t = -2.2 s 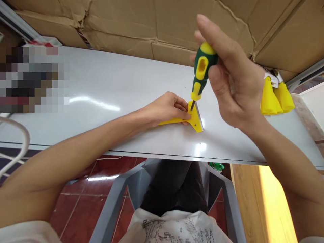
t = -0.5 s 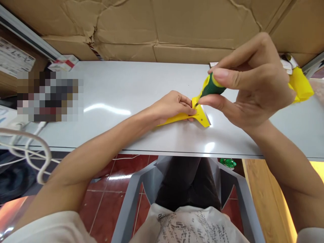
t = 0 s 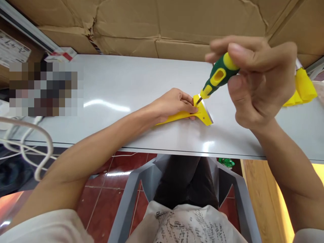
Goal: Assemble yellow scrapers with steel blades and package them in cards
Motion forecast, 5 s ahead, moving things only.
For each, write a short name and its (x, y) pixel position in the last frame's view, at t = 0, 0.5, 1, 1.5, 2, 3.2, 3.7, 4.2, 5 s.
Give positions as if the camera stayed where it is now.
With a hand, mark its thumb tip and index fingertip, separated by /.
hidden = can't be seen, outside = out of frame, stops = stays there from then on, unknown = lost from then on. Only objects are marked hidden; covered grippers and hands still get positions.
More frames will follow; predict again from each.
green and yellow screwdriver: (218, 77) (216, 78) (221, 88) (221, 90) (217, 91) (219, 91) (236, 73) (230, 79) (232, 72)
small metal screw: (196, 105) (198, 107) (201, 107) (208, 107) (202, 108) (191, 105) (202, 101) (199, 97) (197, 97)
left hand: (202, 114)/(200, 111) (203, 113)/(200, 111) (200, 113)/(200, 112) (203, 113)/(204, 110) (205, 115)/(201, 111) (201, 112)/(200, 109) (208, 111)/(204, 102) (205, 105)/(201, 97) (203, 103)/(197, 96)
right hand: (224, 100)/(230, 52) (214, 100)/(219, 57) (221, 101)/(220, 68) (224, 104)/(210, 63) (235, 108)/(207, 69) (223, 117)/(222, 59) (248, 87)/(245, 23) (237, 93)/(232, 21) (235, 75)/(241, 33)

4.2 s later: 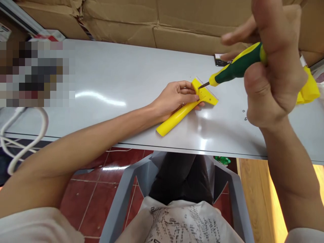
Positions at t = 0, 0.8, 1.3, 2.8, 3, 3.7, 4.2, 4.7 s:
yellow scraper with steel blade: (189, 108) (189, 109) (187, 107) (184, 105) (192, 96) (186, 100) (182, 102) (180, 104)
green and yellow screwdriver: (235, 68) (239, 60) (233, 58) hidden (239, 81) (244, 78) (257, 83) (252, 79)
small metal screw: (198, 88) (197, 89) (189, 85) (202, 85) (200, 87) (198, 93) (194, 95) hidden
small metal screw: (246, 119) (246, 119) (246, 119) (246, 119) (246, 119) (246, 119) (246, 119) (236, 121)
left hand: (204, 100)/(201, 91) (202, 98)/(196, 91) (199, 95)/(196, 89) (205, 100)/(202, 93) (205, 103)/(202, 96) (201, 102)/(200, 100) (197, 107)/(182, 103) (191, 95)/(195, 88)
right hand: (243, 85)/outside (242, 64)/(255, 7) (240, 58)/(249, 16) unknown

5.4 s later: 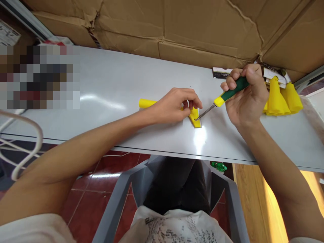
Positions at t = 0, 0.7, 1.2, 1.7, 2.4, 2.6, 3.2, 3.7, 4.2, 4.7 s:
green and yellow screwdriver: (229, 94) (224, 97) (226, 95) (227, 96) (235, 93) (238, 92) (238, 93) (244, 89) (268, 84) (266, 86)
left hand: (189, 108)/(201, 111) (189, 112)/(200, 114) (189, 119)/(202, 116) (192, 121)/(204, 117) (198, 120)/(202, 117) (197, 122)/(202, 118) (191, 121)/(202, 125) (197, 114)/(197, 118) (199, 116)/(199, 119) (197, 118)/(197, 123)
right hand: (245, 65)/(248, 77) (239, 67)/(245, 78) (242, 67)/(246, 79) (242, 68)/(246, 79) (254, 65)/(259, 75) (259, 64)/(263, 75) (258, 68)/(261, 75) (268, 64)/(271, 74) (299, 60)/(303, 66) (298, 57)/(302, 68)

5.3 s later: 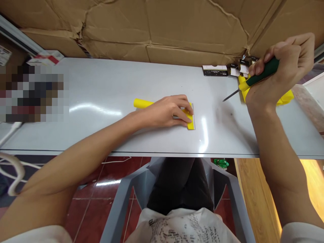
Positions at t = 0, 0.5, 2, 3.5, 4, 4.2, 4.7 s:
yellow scraper with steel blade: (174, 112) (178, 110) (175, 127) (173, 128) (174, 105) (177, 112) (177, 113)
green and yellow screwdriver: (253, 80) (246, 91) (226, 83) (238, 79) (238, 79) (237, 84) (218, 92)
small metal screw: (232, 114) (234, 117) (194, 112) (202, 101) (202, 100) (206, 114) (194, 118)
left hand: (190, 124)/(192, 128) (185, 110)/(190, 114) (197, 121)/(193, 117) (198, 119)/(191, 118) (188, 104)/(187, 104) (191, 119)/(185, 120) (191, 122)/(182, 124)
right hand: (277, 51)/(282, 59) (246, 64)/(254, 65) (234, 72)/(249, 61) (257, 67)/(272, 61) (255, 68)/(269, 61) (249, 69)/(263, 62) (225, 75)/(235, 69)

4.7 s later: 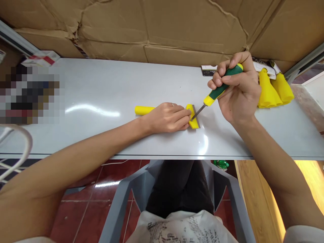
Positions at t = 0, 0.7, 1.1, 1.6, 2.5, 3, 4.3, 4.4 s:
green and yellow screwdriver: (217, 92) (218, 92) (216, 92) (215, 90) (203, 86) (208, 86) (209, 88) (202, 83)
right hand: (224, 75)/(234, 69) (224, 72)/(237, 71) (213, 75)/(230, 62) (212, 77)/(227, 63) (211, 90)/(215, 52) (225, 75)/(223, 55) (225, 78)/(218, 54) (218, 79)/(213, 51)

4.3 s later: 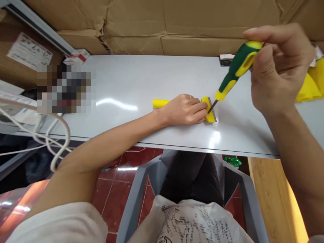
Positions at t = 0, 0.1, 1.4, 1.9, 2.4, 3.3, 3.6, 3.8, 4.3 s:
green and yellow screwdriver: (233, 75) (225, 70) (225, 75) (234, 75) (231, 75) (235, 76) (235, 76) (233, 75) (232, 77)
left hand: (206, 115)/(198, 115) (206, 116)/(198, 115) (207, 115)/(198, 114) (207, 115)/(199, 114) (205, 115)/(199, 114) (207, 114)/(202, 113) (207, 112)/(203, 111) (207, 112)/(203, 108) (207, 112)/(202, 110)
right hand: (255, 61)/(249, 33) (247, 63)/(242, 30) (245, 72)/(238, 37) (252, 61)/(244, 42) (250, 63)/(237, 31) (239, 79)/(246, 47) (250, 67)/(241, 36) (244, 78)/(239, 44) (244, 73)/(237, 50)

